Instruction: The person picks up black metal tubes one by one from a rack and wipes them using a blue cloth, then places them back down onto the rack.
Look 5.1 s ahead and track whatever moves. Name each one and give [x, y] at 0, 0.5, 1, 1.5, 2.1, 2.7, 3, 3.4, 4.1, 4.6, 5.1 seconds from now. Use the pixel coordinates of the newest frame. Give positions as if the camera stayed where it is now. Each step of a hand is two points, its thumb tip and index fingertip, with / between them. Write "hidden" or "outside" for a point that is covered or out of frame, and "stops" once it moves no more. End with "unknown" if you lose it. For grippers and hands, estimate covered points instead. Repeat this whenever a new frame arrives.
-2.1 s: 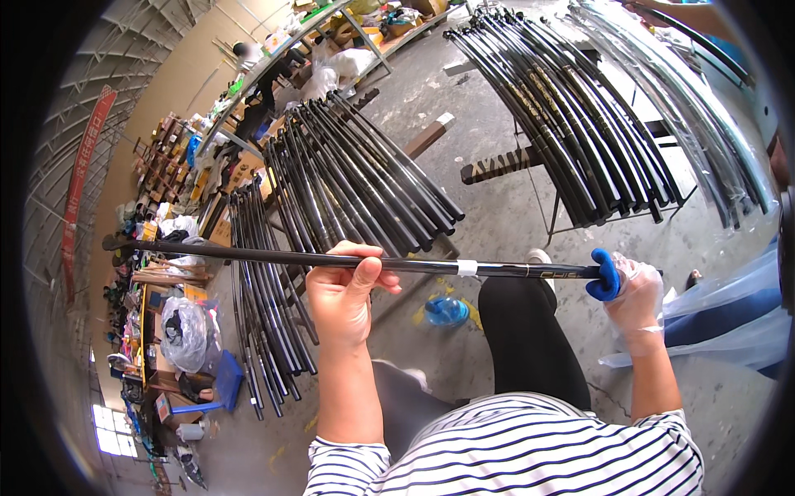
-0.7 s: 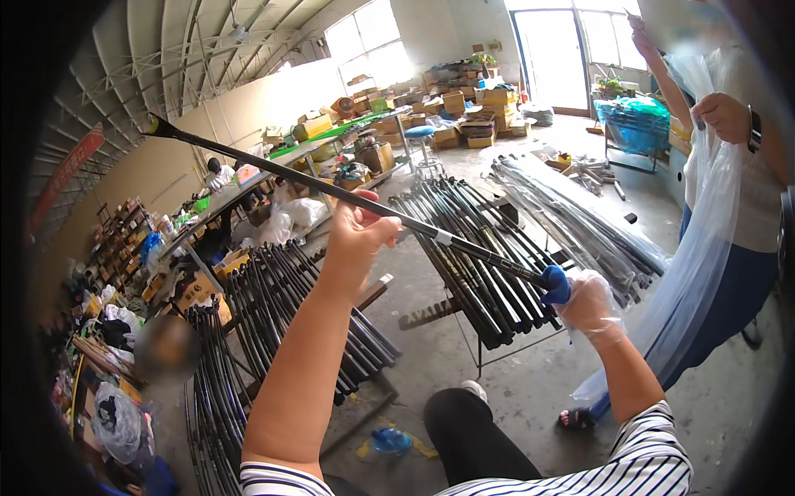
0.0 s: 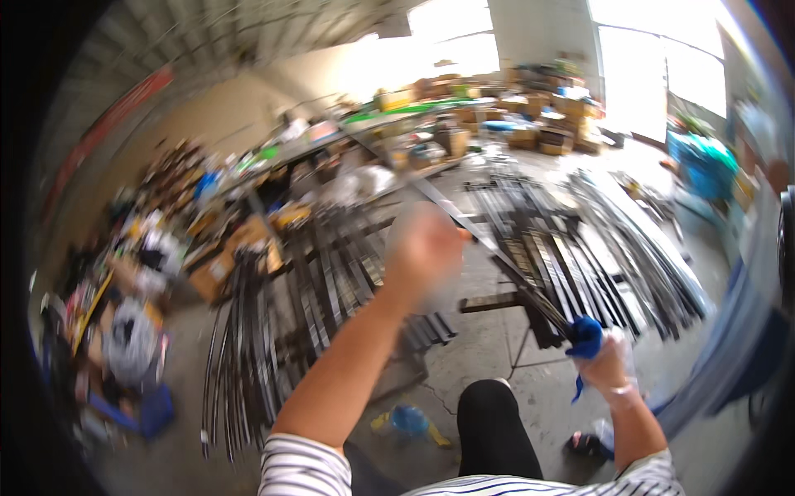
blue cloth: [584, 340] [397, 337] [454, 389] [462, 387] [398, 336] [427, 337] [424, 342] stops
black tube with white label: [445, 207] [392, 245] [180, 330] [191, 337] [378, 365] [409, 362] stops
left hand: [454, 241]/[450, 220] [422, 409]/[421, 411] [202, 435]/[200, 448] [199, 435]/[199, 445] [330, 486]/[344, 494] [366, 480]/[383, 493] [388, 419]/[396, 411] [398, 390]/[407, 409] [398, 404]/[405, 412] [398, 401]/[404, 403] [400, 407]/[407, 409]
right hand: [572, 350]/[580, 342] [375, 357]/[380, 332] [443, 391]/[446, 382] [453, 387]/[459, 382] [394, 332]/[389, 322] [418, 321]/[413, 324] [413, 330]/[408, 331] [411, 336]/[407, 338] stops

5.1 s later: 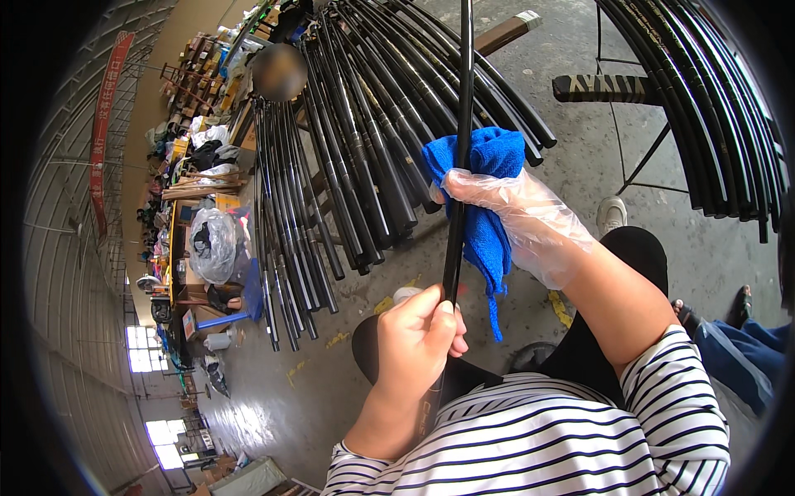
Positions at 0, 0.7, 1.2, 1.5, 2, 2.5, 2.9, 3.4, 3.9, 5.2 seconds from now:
blue cloth: [478, 186] [475, 188] [474, 188] [480, 182] [533, 116] [471, 198] [502, 189] [530, 281] [529, 270] [505, 281]
black tube with white label: [455, 233] [451, 234] [450, 234] [454, 231] [499, 160] [432, 161] [464, 124] [230, 252] [250, 234] [253, 225]
left hand: [449, 305]/[464, 305] [450, 313]/[449, 282] [448, 289]/[459, 300] [429, 283]/[462, 285] [445, 396]/[439, 401] [438, 378]/[432, 387] [436, 382]/[434, 384] [263, 323]/[266, 334] [269, 295]/[271, 306] [308, 289]/[303, 294]
right hand: [451, 176]/[448, 178] [453, 173]/[442, 172] [451, 175]/[436, 170] [457, 160]/[443, 166] [520, 94]/[515, 93] [443, 226]/[442, 204] [488, 185]/[494, 156] [517, 288]/[524, 288] [518, 279]/[519, 273] [487, 288]/[491, 275]

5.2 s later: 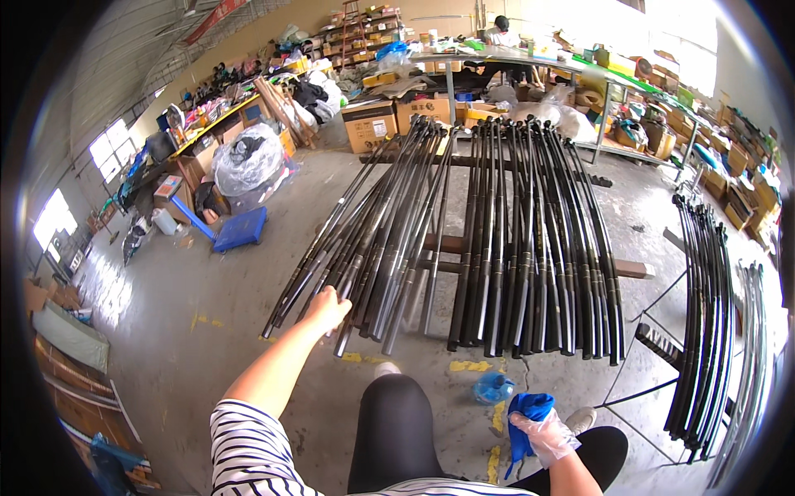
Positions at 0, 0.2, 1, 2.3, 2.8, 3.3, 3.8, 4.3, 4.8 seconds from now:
blue cloth: [527, 419] [525, 419] [733, 243] [567, 424] [533, 444] [508, 435] [529, 411] stops
black tube with gold markings: [364, 229] [362, 217] [638, 340] [677, 303] [614, 274] [446, 181] [491, 222] [475, 229] [475, 229]
left hand: [346, 301]/[335, 299] [342, 290]/[330, 289] [322, 463]/[307, 461] [501, 470]/[509, 459] [496, 448]/[497, 440] [497, 302]/[486, 312] [499, 276]/[487, 268] [472, 284]/[453, 291] [342, 315]/[332, 317]
right hand: [512, 417]/[516, 410] [513, 418]/[515, 412] [772, 240]/[753, 223] [545, 414]/[554, 412] [507, 450]/[515, 446] [493, 442]/[498, 432] [514, 420]/[515, 410] [523, 414]/[525, 403] [520, 408]/[522, 400]

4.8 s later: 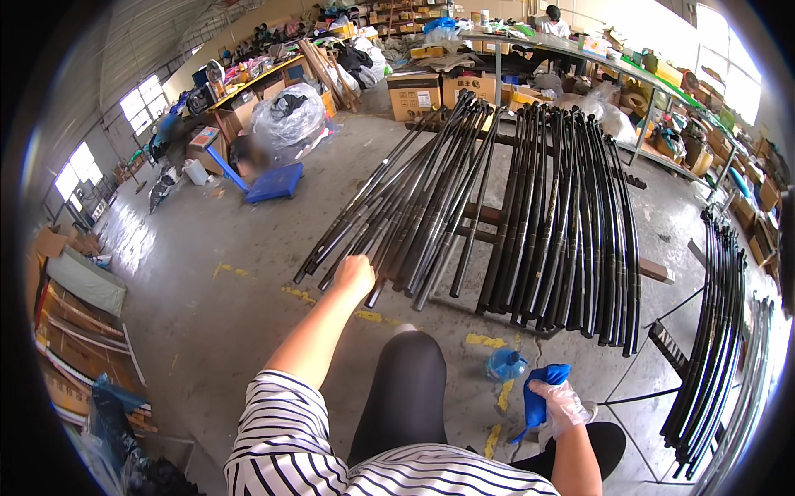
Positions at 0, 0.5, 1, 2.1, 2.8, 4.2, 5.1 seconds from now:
blue cloth: [543, 391] [536, 388] [566, 381] [779, 295] [582, 377] [533, 387] [538, 387]
black tube with gold markings: [400, 205] [408, 183] [459, 121] [617, 381] [716, 257] [526, 188] [506, 208]
left hand: [373, 271]/[363, 272] [378, 247]/[366, 254] [354, 329]/[338, 345] [322, 391]/[310, 394] [497, 423]/[484, 421] [524, 238]/[509, 227] [503, 288]/[494, 275]
right hand: [532, 384]/[534, 378] [527, 381]/[528, 375] [587, 364]/[572, 357] unknown

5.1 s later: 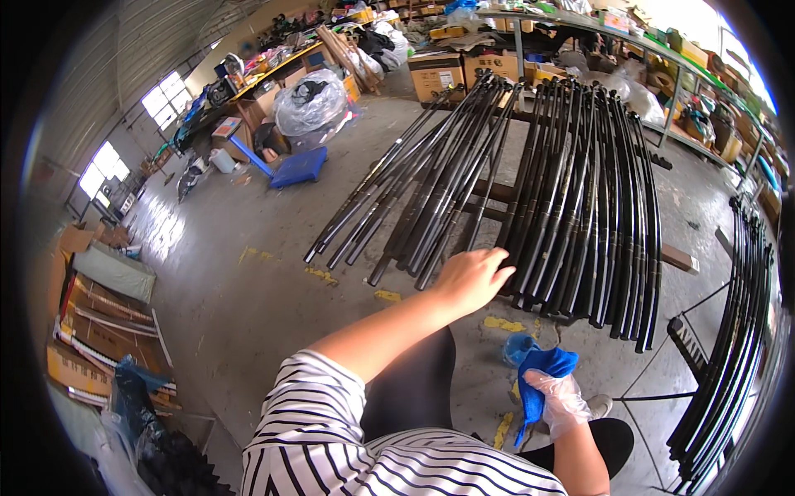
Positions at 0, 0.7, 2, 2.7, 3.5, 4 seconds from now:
blue cloth: [542, 378] [554, 382] [578, 370] [686, 289] [726, 297] [735, 337]
black tube with gold markings: [404, 176] [386, 172] [457, 200] [569, 363] [535, 384] [557, 404]
left hand: [508, 268]/[500, 255] [355, 227]/[344, 222] [394, 327]/[398, 330] [392, 421]/[388, 410] [320, 383]/[306, 384] [301, 363]/[289, 371]
right hand: [528, 376]/[535, 356] [546, 372]/[547, 369] [605, 353]/[593, 346] [734, 295]/[711, 278] [759, 300]/[742, 282] [755, 317]/[748, 307]

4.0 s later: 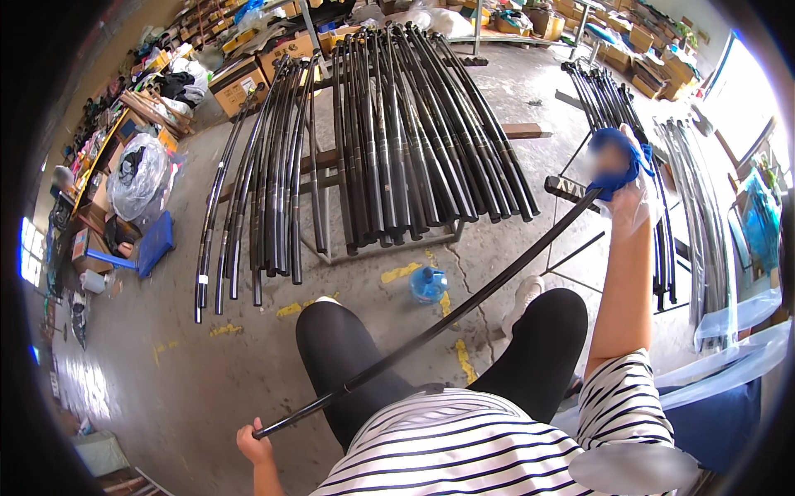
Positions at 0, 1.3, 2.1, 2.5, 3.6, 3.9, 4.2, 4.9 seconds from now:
blue cloth: [615, 161] [498, 243] [449, 296] [446, 311] [440, 298] [444, 290] stops
black tube with gold markings: [472, 304] [506, 218] [483, 118] [379, 138] [421, 123] [443, 128] [443, 128] hidden
left hand: [259, 420]/[255, 435] [400, 379]/[385, 385] [435, 340]/[426, 333] [437, 246]/[424, 250] [441, 154]/[417, 154] [469, 196]/[456, 157] [444, 223]/[449, 197] [415, 219]/[419, 195]
right hand: [626, 135]/[614, 132] [486, 200]/[483, 224] [430, 308]/[431, 294] [411, 319]/[408, 294] [424, 316]/[427, 308] [426, 305]/[430, 295] [426, 302]/[428, 293] [424, 298]/[426, 289]

